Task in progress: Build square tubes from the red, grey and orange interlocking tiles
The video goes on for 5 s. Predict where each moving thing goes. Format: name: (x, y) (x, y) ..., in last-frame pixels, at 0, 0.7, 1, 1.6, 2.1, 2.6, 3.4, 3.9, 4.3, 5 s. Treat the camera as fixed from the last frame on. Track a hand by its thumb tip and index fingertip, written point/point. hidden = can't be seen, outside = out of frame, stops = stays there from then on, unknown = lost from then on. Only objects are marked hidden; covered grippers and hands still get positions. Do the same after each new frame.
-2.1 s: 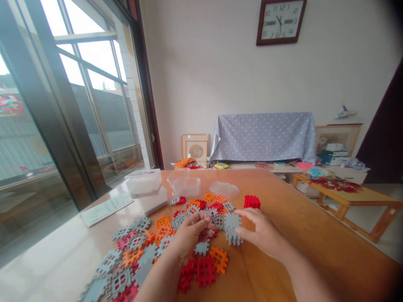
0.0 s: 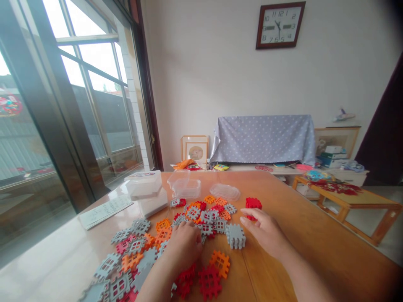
solid grey tile: hidden hidden hidden (190, 212) (189, 212) (218, 224) (236, 228) (236, 233) stops
left hand: (195, 245)/(199, 246) (188, 247)/(190, 236) (185, 233)/(187, 233) (187, 211)/(185, 216) (186, 214)/(183, 209) (215, 230)/(210, 220) (220, 233)/(222, 225) (223, 235)/(224, 227) (213, 232)/(215, 225) (198, 235)/(203, 228)
right hand: (244, 219)/(241, 212) (243, 219)/(240, 213) (243, 219)/(240, 213) (242, 221)/(238, 214) (241, 221)/(238, 216) (232, 237)/(227, 214) (243, 237)/(237, 217) (247, 232)/(243, 220) (250, 229)/(252, 235) (246, 223)/(247, 229)

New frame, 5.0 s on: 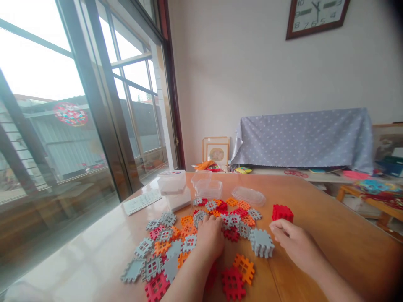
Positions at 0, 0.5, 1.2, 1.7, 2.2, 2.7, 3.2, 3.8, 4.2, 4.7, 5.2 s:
solid grey tile: hidden hidden hidden hidden hidden (182, 244) (178, 243) (195, 229) (230, 225) (238, 231) (259, 229)
left hand: (221, 234)/(225, 228) (228, 233)/(234, 221) (223, 227)/(219, 219) (181, 195)/(186, 193) (127, 212)/(139, 204) (132, 213)/(144, 207) (135, 212)/(146, 206) (159, 200)/(163, 199) (221, 216)/(222, 218) (236, 228)/(233, 231) (240, 224)/(242, 228)
right hand: (272, 229)/(274, 236) (272, 226)/(272, 234) (273, 225)/(271, 230) (254, 241)/(250, 233) outside/(167, 268) (201, 224)/(196, 218) (174, 250)/(177, 242) (198, 230)/(198, 216) (228, 227)/(232, 206) (250, 241)/(238, 217) (267, 238)/(259, 218)

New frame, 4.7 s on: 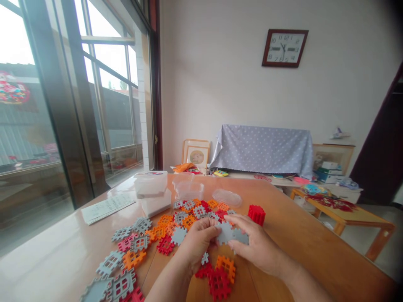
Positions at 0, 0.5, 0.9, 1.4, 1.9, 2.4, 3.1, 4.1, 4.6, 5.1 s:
solid grey tile: (225, 232) (242, 228) (244, 233) (243, 235) (244, 235) (244, 235) (244, 235) (244, 235) (244, 235) hidden
solid grey tile: (179, 236) (179, 236) (179, 236) (179, 236) (179, 236) (179, 236) (179, 236) (194, 231) (204, 228) (230, 241)
left hand: (223, 230)/(220, 232) (227, 225)/(227, 229) (231, 233)/(231, 232) (233, 235)/(234, 233) (238, 240)/(239, 232) (238, 240)/(239, 233) (234, 233)/(238, 229) (181, 236)/(183, 228) (202, 223)/(199, 218) (228, 231)/(222, 228)
right hand: (235, 241)/(224, 218) (248, 237)/(242, 218) (250, 242)/(244, 223) (251, 243)/(245, 224) (261, 246)/(260, 250) (258, 248)/(258, 250) (253, 243)/(254, 241) (250, 234)/(251, 240) (250, 231)/(247, 231) (240, 257)/(233, 233)

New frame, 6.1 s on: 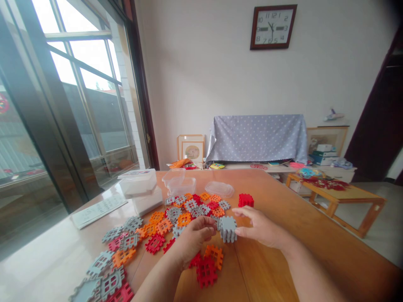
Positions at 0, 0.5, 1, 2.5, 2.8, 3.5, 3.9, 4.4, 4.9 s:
left hand: (215, 232)/(216, 227) (220, 247)/(228, 244) (223, 246)/(229, 239) (203, 222)/(204, 212) (201, 221)/(204, 213) (224, 214)/(225, 209) (200, 217)/(205, 215) (173, 213)/(178, 207) (213, 236)/(216, 230)
right hand: (238, 231)/(233, 212) (245, 249)/(241, 251) (244, 249)/(242, 252) unknown

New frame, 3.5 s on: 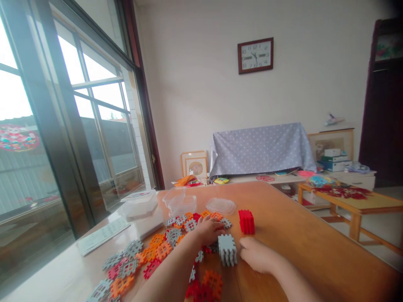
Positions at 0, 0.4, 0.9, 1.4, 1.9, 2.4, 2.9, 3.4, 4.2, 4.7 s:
left hand: (224, 233)/(226, 228) (200, 237)/(205, 236) (171, 235)/(177, 228) (211, 259)/(215, 252) (206, 256)/(204, 253) (186, 238)/(187, 226) (187, 234)/(191, 234) (210, 219)/(204, 213) (203, 221)/(203, 223) (202, 219)/(200, 208)
right hand: (244, 253)/(245, 257) (243, 253)/(244, 256) (243, 253)/(244, 257) (240, 254)/(245, 260) (235, 256)/(244, 265) (239, 254)/(243, 262) (243, 255)/(242, 260) stops

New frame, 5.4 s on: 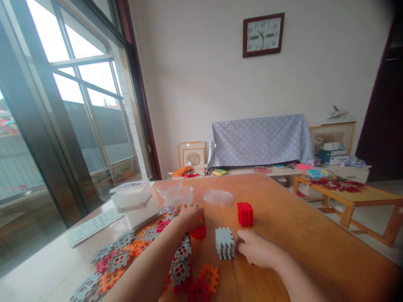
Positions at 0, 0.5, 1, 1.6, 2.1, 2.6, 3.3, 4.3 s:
stack of grey tiles: (225, 243) (225, 243) (224, 242) (225, 239) (225, 225) (225, 214) hidden (224, 215)
solid grey tile: (224, 236) (224, 236) (224, 234) (225, 231) (224, 219) (224, 209) hidden (223, 211)
left hand: (201, 223)/(203, 218) (208, 248)/(209, 225) (222, 266)/(213, 216) (224, 260)/(214, 215) unknown
right hand: (242, 249)/(240, 250) (244, 252)/(244, 253) (243, 250)/(244, 251) (243, 242)/(242, 244) (255, 209)/(252, 212) (256, 206)/(253, 208) (256, 206)/(253, 210) outside/(185, 259)

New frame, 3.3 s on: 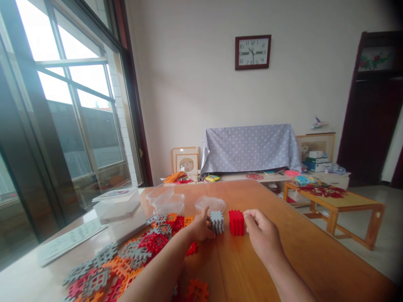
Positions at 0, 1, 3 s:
right hand: (247, 215)/(244, 219) outside/(173, 276) (155, 231)/(152, 231)

